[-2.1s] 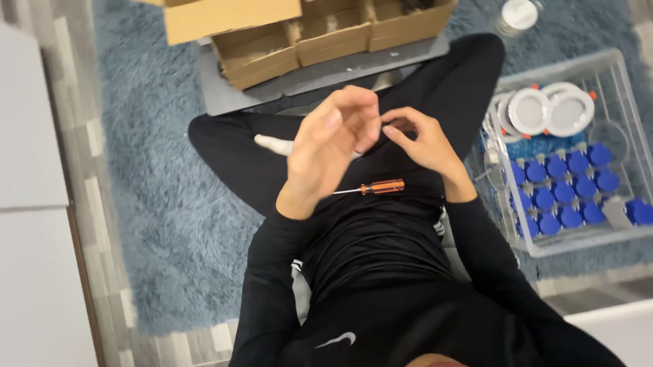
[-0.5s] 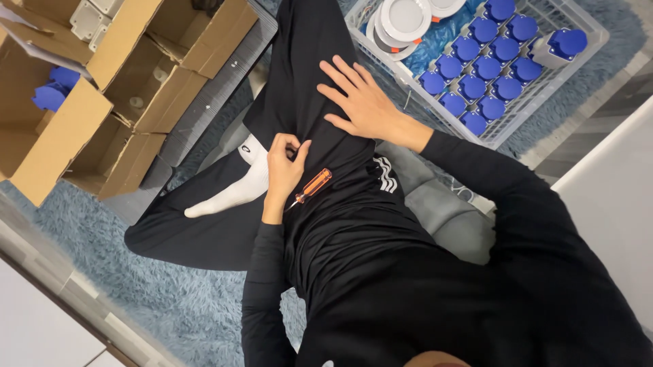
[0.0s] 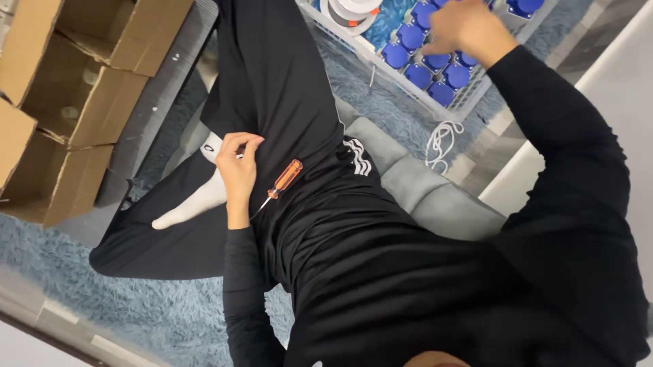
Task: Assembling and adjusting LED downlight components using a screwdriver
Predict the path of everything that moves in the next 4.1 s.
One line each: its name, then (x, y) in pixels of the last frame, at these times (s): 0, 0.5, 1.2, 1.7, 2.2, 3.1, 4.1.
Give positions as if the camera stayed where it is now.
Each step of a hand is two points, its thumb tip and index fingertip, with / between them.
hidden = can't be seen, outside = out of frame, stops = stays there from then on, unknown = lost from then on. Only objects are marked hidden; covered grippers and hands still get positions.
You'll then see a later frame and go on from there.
white socket with blue cap: (518, 8) (419, 50) (232, 127) (128, 161) (113, 153) (112, 161) (121, 157)
left hand: (257, 139)/(259, 141) (256, 140)/(249, 145) (237, 153)/(197, 124) (155, 159)/(119, 150) (136, 151)/(106, 140) (117, 150)/(112, 145) (119, 151)/(109, 136)

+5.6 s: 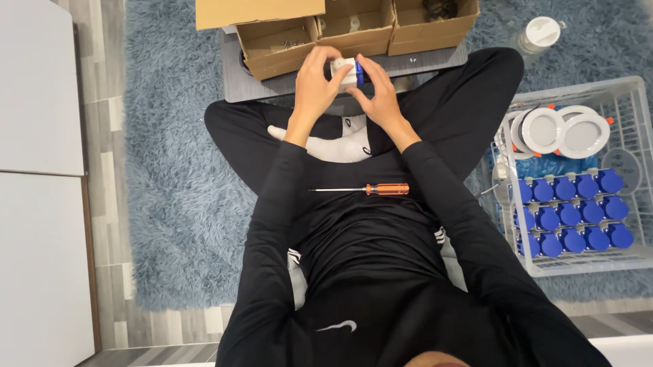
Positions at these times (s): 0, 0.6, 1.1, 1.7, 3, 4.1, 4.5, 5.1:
orange-handled screwdriver: (364, 190) (364, 190) (369, 189) (409, 107) (413, 81) (413, 77) stops
white socket with blue cap: (347, 72) (350, 69) (348, 69) (337, 74) stops
left hand: (349, 64)/(342, 59) (365, 64)/(365, 49) (363, 74)/(361, 58) (351, 81)/(353, 62) (345, 84)/(348, 62) stops
right hand: (347, 87)/(359, 57) (354, 86)/(359, 57) (388, 197)/(382, 188) (438, 102)/(439, 99) (428, 85)/(434, 77) (434, 71)/(432, 69) (433, 74)/(437, 66) (437, 72)/(442, 63)

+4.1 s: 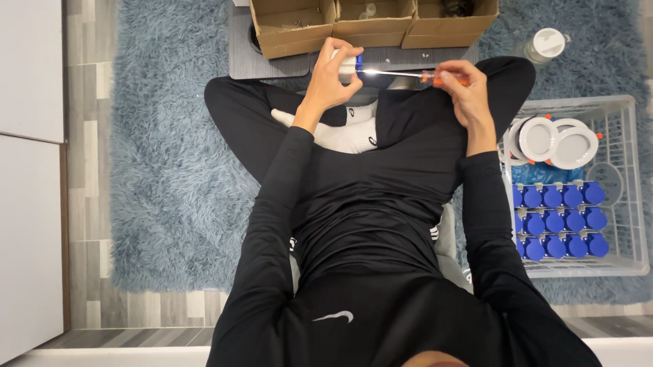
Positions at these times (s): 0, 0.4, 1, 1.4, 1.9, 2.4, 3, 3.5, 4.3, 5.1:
orange-handled screwdriver: (419, 75) (421, 74) (422, 73) (422, 77) (427, 77) (434, 71) (429, 73) (426, 64) (426, 75) (419, 76)
left hand: (354, 76)/(362, 52) (354, 76)/(361, 52) (355, 74)/(361, 51) (354, 73)/(360, 50) (360, 63)/(359, 46) (332, 20)/(333, 13) (341, 18)/(343, 21) (362, 53)/(355, 40) (352, 80)/(355, 59) (358, 69)/(355, 65)
right hand: (443, 71)/(442, 68) (442, 73)/(447, 66) (446, 72)/(452, 63) (446, 68)/(449, 72) (454, 72)/(455, 76) (460, 71)/(461, 74) (455, 74)/(456, 75) (454, 75)/(454, 69) (457, 72)/(457, 75) (450, 70)/(451, 74)

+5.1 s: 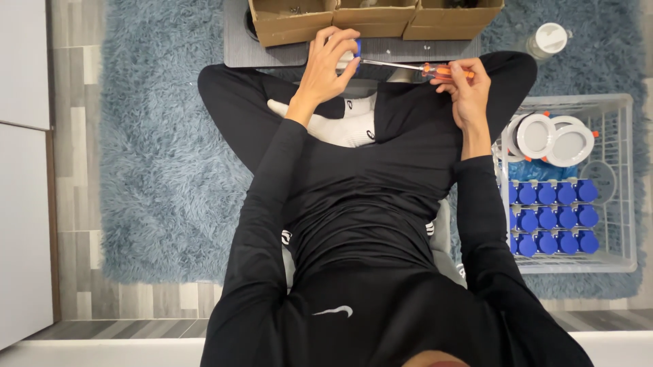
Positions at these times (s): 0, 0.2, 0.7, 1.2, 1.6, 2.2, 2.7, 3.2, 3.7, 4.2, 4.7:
right hand: (452, 63)/(453, 67) (453, 62)/(454, 66) (448, 58)/(446, 78) (437, 76)/(441, 67) (437, 72)/(440, 67) (440, 68)/(441, 65) (441, 69)/(439, 66) (443, 62)/(439, 68) (446, 62)/(441, 67) (442, 69)/(446, 61) (452, 62)/(451, 66)

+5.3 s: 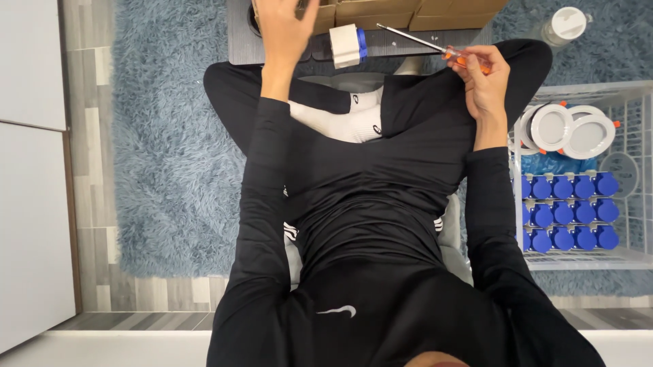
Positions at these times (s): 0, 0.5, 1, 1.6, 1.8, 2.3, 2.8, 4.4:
orange-handled screwdriver: (443, 50) (434, 53) (432, 57) (427, 60) (426, 59) (425, 61) (424, 62) (440, 47)
right hand: (467, 53)/(467, 51) (463, 55)/(465, 52) (463, 54)/(463, 53) (457, 50)/(454, 59) (452, 48)/(453, 63) (456, 49)/(444, 60) (453, 52)/(443, 57) (469, 57)/(472, 50)

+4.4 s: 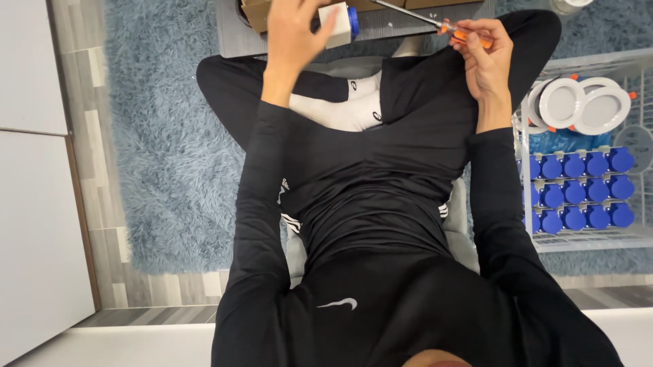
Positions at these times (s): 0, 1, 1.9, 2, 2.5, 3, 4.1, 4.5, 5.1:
orange-handled screwdriver: (438, 24) (425, 38) (422, 38) (423, 37) (421, 41) (418, 44) (421, 42) stops
white socket with blue cap: (338, 24) (344, 37) stops
left hand: (336, 7)/outside (350, 47)/(350, 34) (350, 39)/(352, 32) (351, 39)/(353, 32) (346, 41)/(354, 34) (346, 43)/(351, 38) (348, 42)/(355, 35) stops
right hand: (469, 33)/(472, 26) (461, 28)/(462, 31) (452, 16)/(459, 45) (452, 17)/(457, 42) (455, 19)/(441, 36) (451, 23)/(438, 34) (455, 20)/(441, 38) (446, 29)/(441, 31) (449, 25)/(450, 30)

